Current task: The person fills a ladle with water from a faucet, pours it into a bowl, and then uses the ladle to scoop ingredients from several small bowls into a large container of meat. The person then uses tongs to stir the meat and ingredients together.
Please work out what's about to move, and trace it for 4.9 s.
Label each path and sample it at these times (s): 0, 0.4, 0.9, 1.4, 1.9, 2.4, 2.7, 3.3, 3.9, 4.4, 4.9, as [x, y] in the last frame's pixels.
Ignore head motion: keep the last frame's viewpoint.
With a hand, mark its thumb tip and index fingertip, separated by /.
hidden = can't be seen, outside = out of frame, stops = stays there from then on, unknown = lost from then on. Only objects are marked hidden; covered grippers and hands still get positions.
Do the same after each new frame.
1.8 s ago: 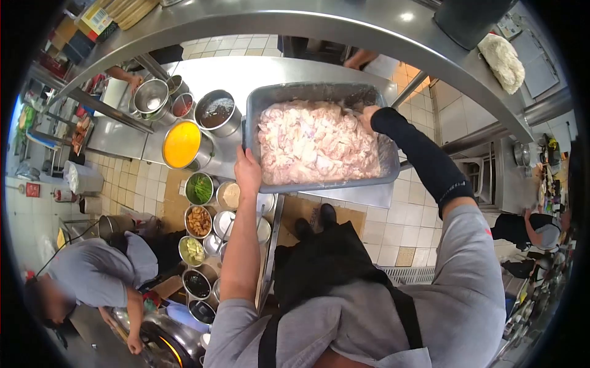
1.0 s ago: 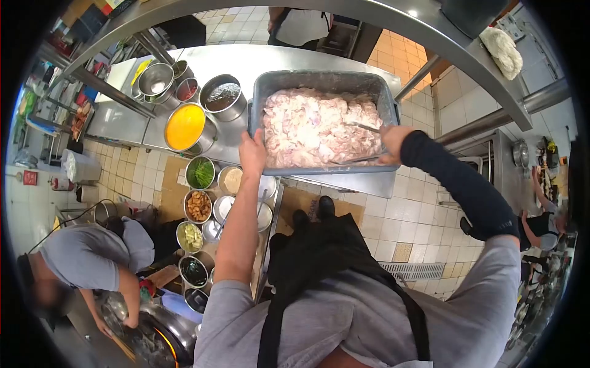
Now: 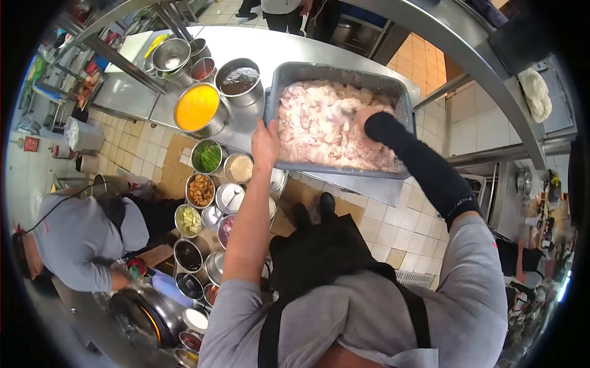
metal tongs: [350, 120] [365, 122] [394, 136] [350, 134] [346, 101] [399, 119] [345, 127] [355, 144] [381, 106] [390, 122] [353, 128]
right hand: [358, 125]/[363, 124] [374, 132]/[376, 124] [405, 146]/[411, 143] [358, 149]/[365, 148] [356, 116]/[361, 116] [407, 133]/[412, 135] [356, 147]/[361, 143] [367, 154]/[374, 149] [393, 114]/[404, 116] [406, 133]/[415, 135] [357, 138]/[367, 138]

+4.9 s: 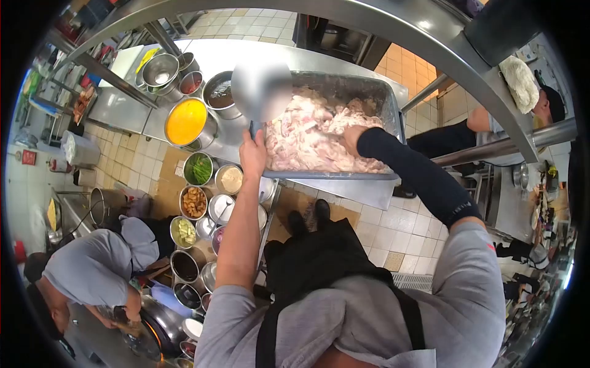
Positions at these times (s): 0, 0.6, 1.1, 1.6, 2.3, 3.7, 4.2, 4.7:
metal tongs: [337, 134] [317, 107] [295, 118] [394, 159] [354, 130] [358, 133] [382, 129] [343, 151]
right hand: [341, 144]/[352, 144] [330, 117]/[333, 114] [307, 119]/[315, 119] [416, 170]/[417, 150] [357, 140]/[366, 139] [362, 149]/[366, 145] [392, 142]/[399, 145] [355, 166]/[362, 158]

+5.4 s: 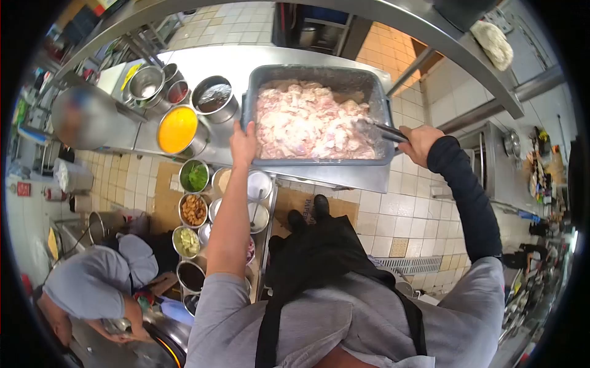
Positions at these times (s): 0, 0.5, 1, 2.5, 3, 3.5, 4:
metal tongs: [385, 132] [278, 137] [350, 88] [308, 102] [357, 133] [329, 132] [362, 121]
gray plastic tub of raw meat: [319, 116] [301, 111] [312, 114] stops
right hand: [403, 147]/[406, 136] [300, 140]/[300, 126] [367, 99]/[365, 89] [314, 109]/[318, 107] [385, 139]/[383, 132] [335, 142]/[340, 139] [382, 125]/[386, 122]

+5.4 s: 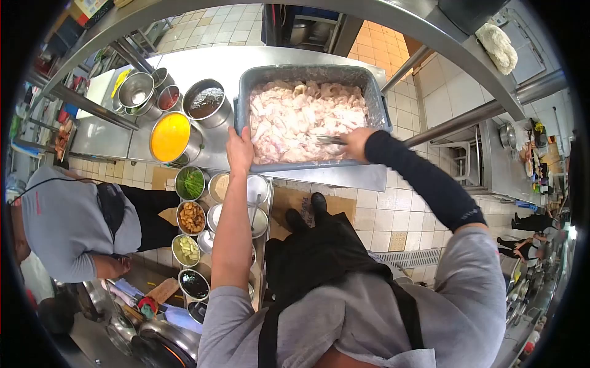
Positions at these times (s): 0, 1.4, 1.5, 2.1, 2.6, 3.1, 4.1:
metal tongs: [332, 140] [343, 101] [345, 86] [356, 151] [293, 117] [361, 129] [281, 94]
right hand: [347, 149]/[352, 143] [366, 113]/[365, 111] [366, 92]/[368, 89] [369, 156]/[368, 152] [308, 124]/[307, 118] [378, 131]/[376, 126] [303, 93]/[302, 85]

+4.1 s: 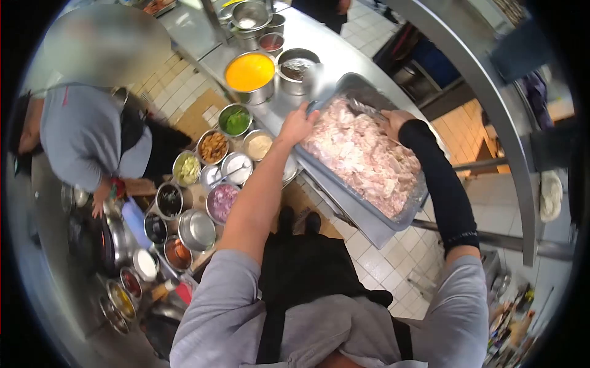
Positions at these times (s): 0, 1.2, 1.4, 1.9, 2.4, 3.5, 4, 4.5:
metal tongs: [367, 110] [385, 180] [405, 193] [344, 143] [419, 206] [427, 167] [383, 166] [399, 140]
gray plastic tub of raw meat: hidden [367, 158] [369, 158] [369, 154] [373, 153] [375, 151] stops
right hand: [384, 123]/[386, 117] [397, 194]/[404, 189] [420, 208]/[425, 197] [357, 150]/[364, 148] [432, 225]/[436, 210] [430, 178]/[434, 181] [388, 179]/[391, 177] [409, 149]/[410, 148]

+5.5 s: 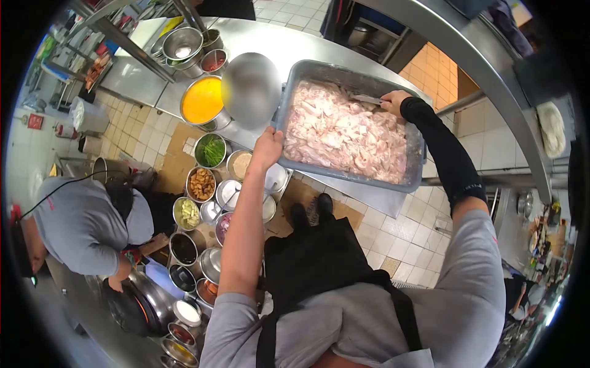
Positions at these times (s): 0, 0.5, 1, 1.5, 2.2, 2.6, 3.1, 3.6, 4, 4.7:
metal tongs: [368, 99] [329, 108] [371, 168] [340, 136] [414, 145] [371, 140] [388, 118] [372, 163] [404, 122] [347, 158]
right hand: [383, 104]/[383, 100] [344, 115]/[340, 110] [401, 173]/[390, 163] [348, 149]/[347, 138] [421, 157]/[423, 155] [379, 154]/[381, 147] [401, 129]/[404, 126] [393, 176]/[393, 168] [417, 132]/[420, 132] [352, 154]/[355, 164]

